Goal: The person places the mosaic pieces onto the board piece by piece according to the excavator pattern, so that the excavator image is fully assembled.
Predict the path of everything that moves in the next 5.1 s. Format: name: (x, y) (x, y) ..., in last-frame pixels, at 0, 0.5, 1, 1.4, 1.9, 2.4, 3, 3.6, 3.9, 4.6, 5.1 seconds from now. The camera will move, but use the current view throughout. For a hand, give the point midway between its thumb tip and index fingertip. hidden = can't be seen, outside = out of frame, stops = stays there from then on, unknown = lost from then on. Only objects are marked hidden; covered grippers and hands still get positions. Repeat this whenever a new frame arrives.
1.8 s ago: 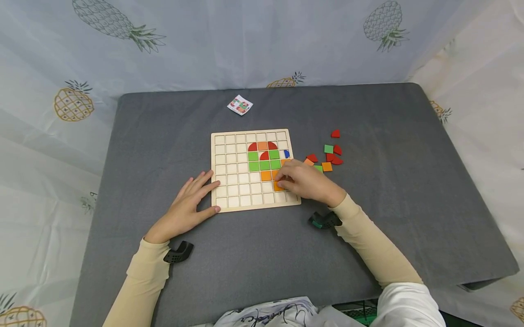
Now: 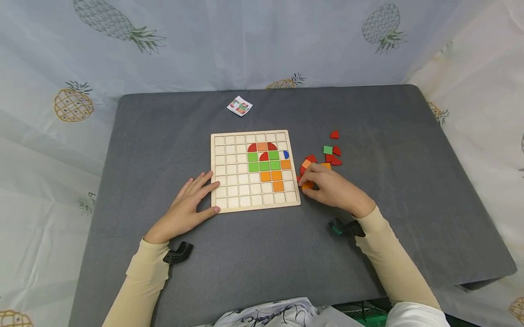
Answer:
orange square tile: (308, 185) (277, 182) (267, 188) stops
red quarter-circle tile: (311, 158) (311, 158) (311, 158) (311, 158) (311, 158) (312, 158) (314, 158) (317, 158) (317, 155) (304, 150) (301, 153)
right hand: (302, 192) (273, 188) (262, 192) (261, 193) (263, 188) (304, 158) (313, 161) (316, 159) (316, 156) (300, 153) (298, 154)

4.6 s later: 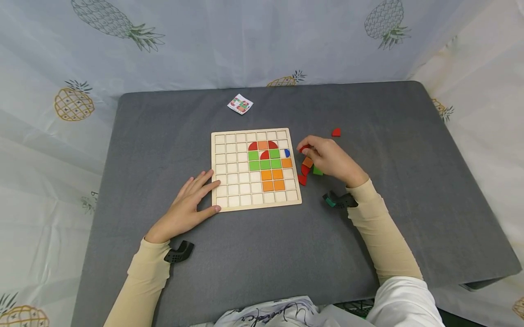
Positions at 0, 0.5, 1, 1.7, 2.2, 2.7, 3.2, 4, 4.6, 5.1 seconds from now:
red quarter-circle tile: (305, 148) (302, 151) (292, 164) (289, 173) stops
red quarter-circle tile: (305, 170) (305, 170) (305, 170) (305, 170) (305, 170) (305, 170) (306, 168) (302, 155) (292, 167) (290, 183)
right hand: (301, 152) (300, 152) (292, 165) (290, 174) (290, 175) (306, 159) (306, 171) (301, 158) (296, 169) (294, 183)

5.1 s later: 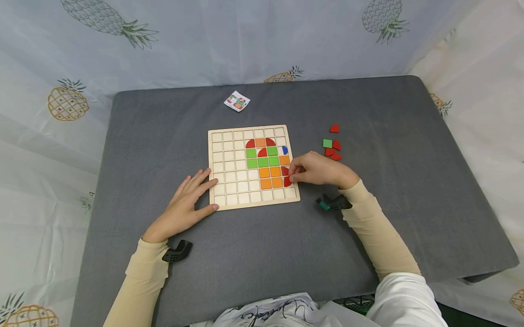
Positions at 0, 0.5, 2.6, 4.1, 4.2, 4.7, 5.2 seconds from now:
right hand: (291, 181) (288, 182) (323, 144) (326, 146) (326, 146) (325, 147) (308, 167)

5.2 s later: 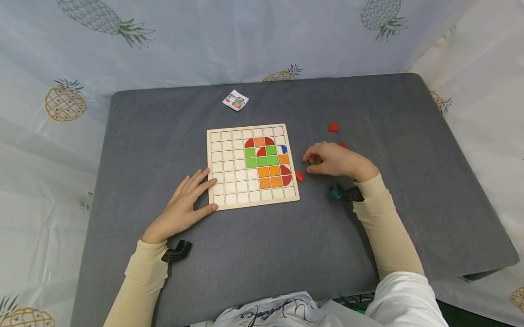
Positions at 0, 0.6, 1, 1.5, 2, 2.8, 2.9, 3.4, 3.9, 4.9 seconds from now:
red quarter-circle tile: (300, 176) (300, 175) (299, 168) (273, 161) (252, 173) stops
right hand: (307, 166) (300, 177) (299, 171) (271, 163) (250, 170) (251, 173) (251, 173) (250, 175) (266, 155) (344, 115)

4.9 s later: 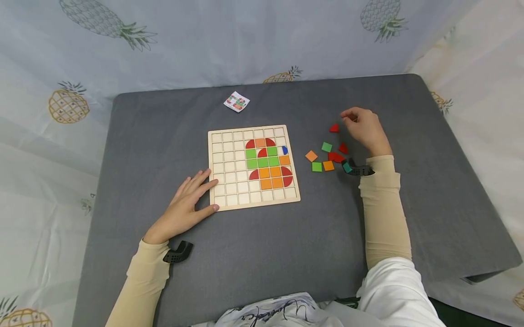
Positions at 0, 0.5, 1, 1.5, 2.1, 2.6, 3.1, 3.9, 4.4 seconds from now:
red quarter-circle tile: (334, 129) (334, 128) (335, 127) (333, 120) (322, 117) (313, 122) (290, 137) (254, 181) (255, 185)
right hand: (345, 116) (336, 125) (336, 126) (332, 119) (319, 116) (313, 122) (291, 139) (254, 179) (253, 181)

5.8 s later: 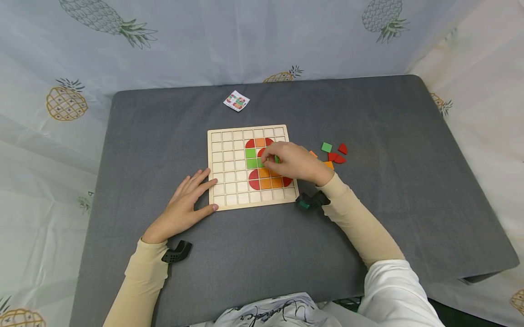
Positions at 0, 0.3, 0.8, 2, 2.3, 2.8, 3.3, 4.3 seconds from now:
right hand: (264, 164) (286, 148) (313, 143) (321, 142) (326, 140) (338, 140) (340, 144) (329, 145)

